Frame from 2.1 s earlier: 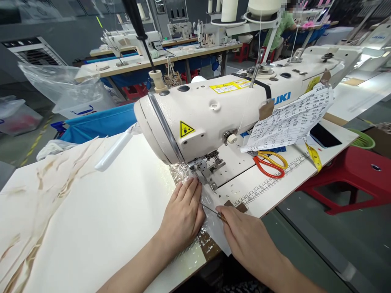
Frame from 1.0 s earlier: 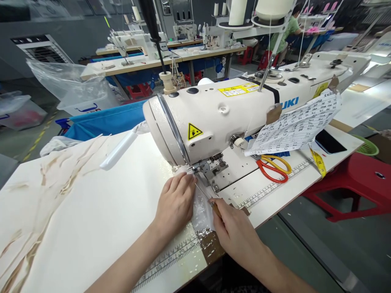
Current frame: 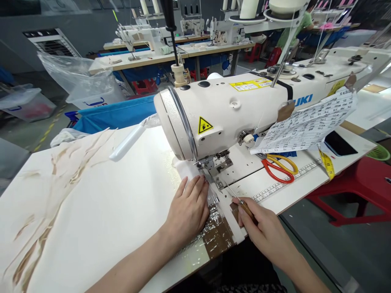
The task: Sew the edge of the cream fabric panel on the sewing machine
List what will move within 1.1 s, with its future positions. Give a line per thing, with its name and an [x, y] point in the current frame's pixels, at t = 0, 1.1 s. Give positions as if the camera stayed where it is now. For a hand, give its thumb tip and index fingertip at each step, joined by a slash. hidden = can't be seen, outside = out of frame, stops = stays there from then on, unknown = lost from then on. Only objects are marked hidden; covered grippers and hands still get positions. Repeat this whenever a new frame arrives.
sheer cream fabric panel: [191, 173] [183, 165]
wooden-handled awl: [243, 204] [222, 210]
left hand: [207, 200]/[208, 183] [204, 192]/[204, 175]
right hand: [241, 207]/[233, 206] [220, 210]/[211, 205]

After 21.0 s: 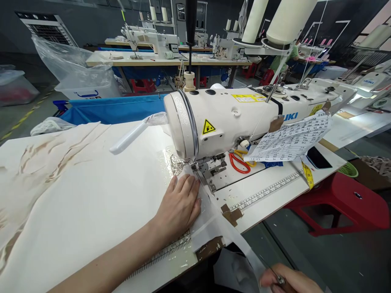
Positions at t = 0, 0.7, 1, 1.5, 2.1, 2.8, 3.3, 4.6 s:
sheer cream fabric panel: [214, 218] [220, 216] [219, 215] [220, 224] [213, 220] [207, 214] [206, 207] [201, 192]
wooden-handled awl: hidden [257, 251] [249, 242] [238, 226] [242, 242] [232, 245] [221, 229] [214, 185]
left hand: [200, 197]/[200, 181] [200, 197]/[200, 181] [200, 197]/[200, 182] [192, 191]/[197, 179] [192, 193]/[196, 179] [196, 196]/[200, 181] [195, 196]/[199, 180] [192, 177]/[193, 176]

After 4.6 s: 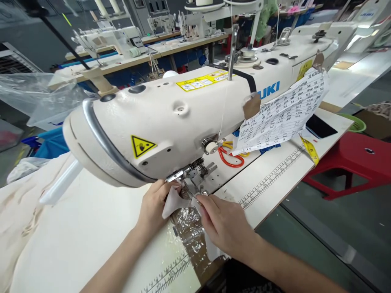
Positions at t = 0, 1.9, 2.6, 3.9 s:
sheer cream fabric panel: [191, 205] [217, 237] [210, 245] [200, 233]
wooden-handled awl: [203, 194] [250, 264] [231, 257] [211, 214]
left hand: [178, 190]/[180, 187] [176, 208]/[187, 190] [174, 205]/[185, 188] [175, 199]/[185, 191]
right hand: [203, 208]/[196, 200] [248, 271]/[236, 263] [222, 267]/[215, 261] [212, 220]/[201, 216]

